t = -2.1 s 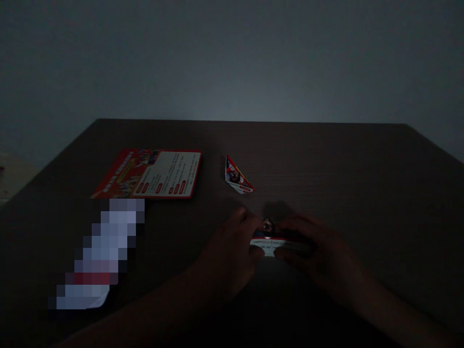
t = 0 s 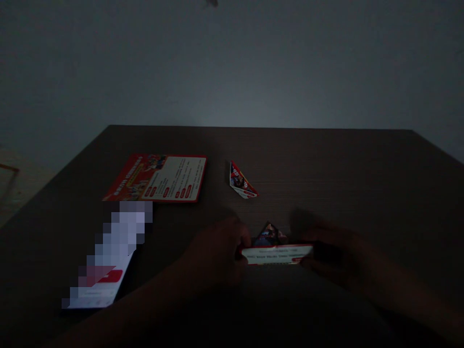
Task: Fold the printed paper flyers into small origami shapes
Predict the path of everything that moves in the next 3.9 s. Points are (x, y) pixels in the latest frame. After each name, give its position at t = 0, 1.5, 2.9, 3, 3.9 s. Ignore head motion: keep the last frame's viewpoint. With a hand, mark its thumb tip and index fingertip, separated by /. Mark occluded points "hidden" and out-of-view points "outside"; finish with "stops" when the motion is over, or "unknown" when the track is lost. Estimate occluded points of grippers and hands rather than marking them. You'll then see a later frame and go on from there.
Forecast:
partly folded red and white paper flyer: (274, 247) (283, 243) (274, 259) (271, 256) (270, 255)
left hand: (241, 261)/(247, 249) (256, 256)/(260, 259) (261, 262)/(264, 265) (261, 262)/(264, 264) (257, 264)/(267, 261)
right hand: (308, 259)/(296, 247) (297, 247)/(291, 236) (289, 295)/(274, 267) (289, 284)/(276, 268) (285, 272)/(275, 266)

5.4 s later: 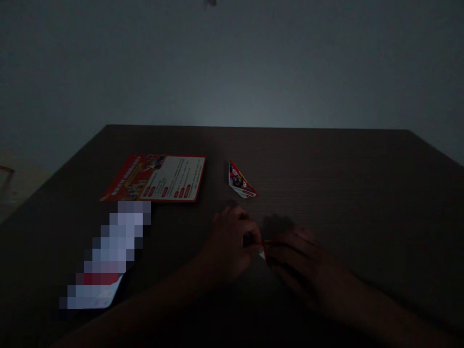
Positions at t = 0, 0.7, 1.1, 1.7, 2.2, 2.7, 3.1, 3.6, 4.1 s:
left hand: (260, 248)/(261, 243) (261, 241)/(259, 238) (261, 239)/(260, 238) (259, 243)/(257, 236) (263, 249)/(258, 233) (252, 229)/(256, 230) (256, 234)/(258, 232) (256, 242)/(257, 237) (262, 253)/(257, 236)
right hand: (278, 266)/(262, 256) (275, 267)/(260, 242) (274, 268)/(262, 249) (274, 268)/(260, 248) (275, 268)/(260, 246) (274, 268)/(260, 249) (275, 270)/(261, 249) (276, 271)/(261, 247) (276, 269)/(260, 244)

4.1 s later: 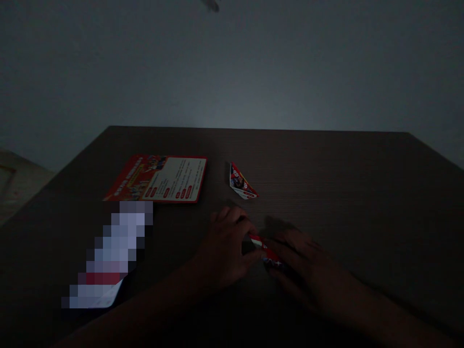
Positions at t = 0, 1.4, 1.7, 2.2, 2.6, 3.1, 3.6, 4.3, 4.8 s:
partly folded red and white paper flyer: (269, 253) (271, 250) (270, 252) (264, 258) (275, 257) (274, 276) (272, 290) (274, 290) (274, 261)
left hand: (263, 253)/(258, 237) (264, 267)/(273, 249) (261, 268)/(275, 253) (273, 273)/(276, 261) (274, 256)/(270, 264) (283, 259)/(280, 249) (284, 253)/(278, 271) (283, 252)/(278, 269) (269, 235)/(278, 263)
right hand: (277, 270)/(261, 245) (307, 253)/(288, 251) (290, 263)/(280, 256) (284, 262)/(280, 260) (284, 253)/(286, 238) (289, 251)/(289, 266) (286, 256)/(296, 280) (286, 264)/(298, 288) (295, 250)/(295, 265)

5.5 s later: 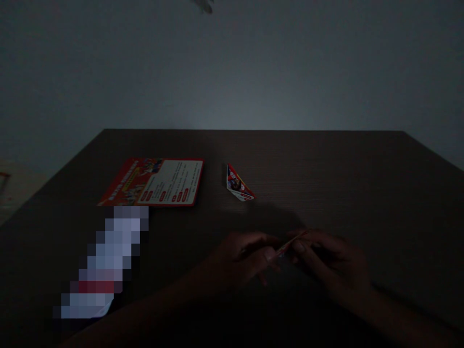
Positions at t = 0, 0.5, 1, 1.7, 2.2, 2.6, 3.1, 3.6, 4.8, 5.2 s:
partly folded red and white paper flyer: (283, 248) (286, 252) (286, 252) (284, 255) (293, 264) (300, 268) (307, 277) (306, 275) (274, 241) (263, 241)
left hand: (279, 252)/(289, 248) (290, 273)/(294, 250) (290, 275)/(292, 245) (285, 279)/(282, 236) (287, 288)/(294, 245) (285, 286)/(294, 249) (301, 315)/(304, 259) (296, 304)/(298, 264) (264, 238)/(256, 244) (261, 237)/(258, 241)
right hand: (295, 247)/(288, 247) (296, 256)/(291, 242) (296, 256)/(287, 240) (299, 256)/(285, 234) (287, 266)/(281, 238) (292, 267)/(288, 231) (290, 266)/(279, 234) (289, 261)/(281, 220) (316, 273)/(299, 258) (295, 256)/(297, 276)

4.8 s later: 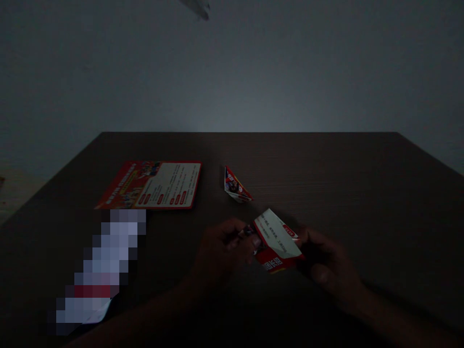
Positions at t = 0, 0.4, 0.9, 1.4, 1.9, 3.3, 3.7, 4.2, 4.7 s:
partly folded red and white paper flyer: (271, 242) (261, 241) (261, 248) (261, 254) (263, 260) (265, 263) (265, 264) (266, 263) (261, 267)
left hand: (261, 238)/(254, 245) (259, 238)/(256, 242) (273, 251)/(266, 240) (274, 253)/(270, 254) (273, 259)/(272, 262) (255, 233)/(259, 258) (256, 234)/(256, 262) (250, 231)/(247, 260) (278, 265)/(270, 270)
right hand: (313, 272)/(297, 257) (292, 256)/(295, 276) (291, 269)/(300, 288) (286, 269)/(301, 290) (289, 271)/(301, 292) (289, 268)/(303, 291) (288, 269)/(301, 291) (290, 270)/(302, 291) (285, 280)/(295, 296)

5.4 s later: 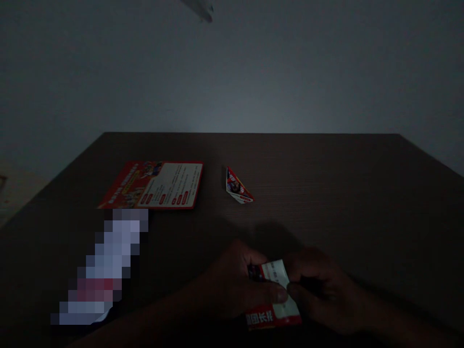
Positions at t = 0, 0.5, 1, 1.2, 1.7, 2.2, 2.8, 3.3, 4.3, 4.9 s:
partly folded red and white paper flyer: (271, 296) (274, 304) (276, 310) (278, 311) (273, 287) (261, 273) (264, 277) (264, 293) (269, 310) (269, 303)
left hand: (288, 299)/(273, 301) (292, 313)/(273, 310) (296, 322)/(276, 315) (296, 306)/(271, 311) (281, 265)/(269, 288) (269, 248)/(264, 268) (270, 247)/(267, 269) (279, 271)/(260, 282) (275, 262)/(245, 300) (271, 255)/(246, 291)
right hand: (289, 290)/(294, 300) (286, 288)/(299, 304) (284, 287)/(302, 302) (286, 282)/(303, 302) (285, 281)/(301, 298) (285, 292)/(302, 302) (286, 291)/(307, 300) (287, 287)/(303, 297) (286, 277)/(297, 294) (289, 271)/(295, 290)

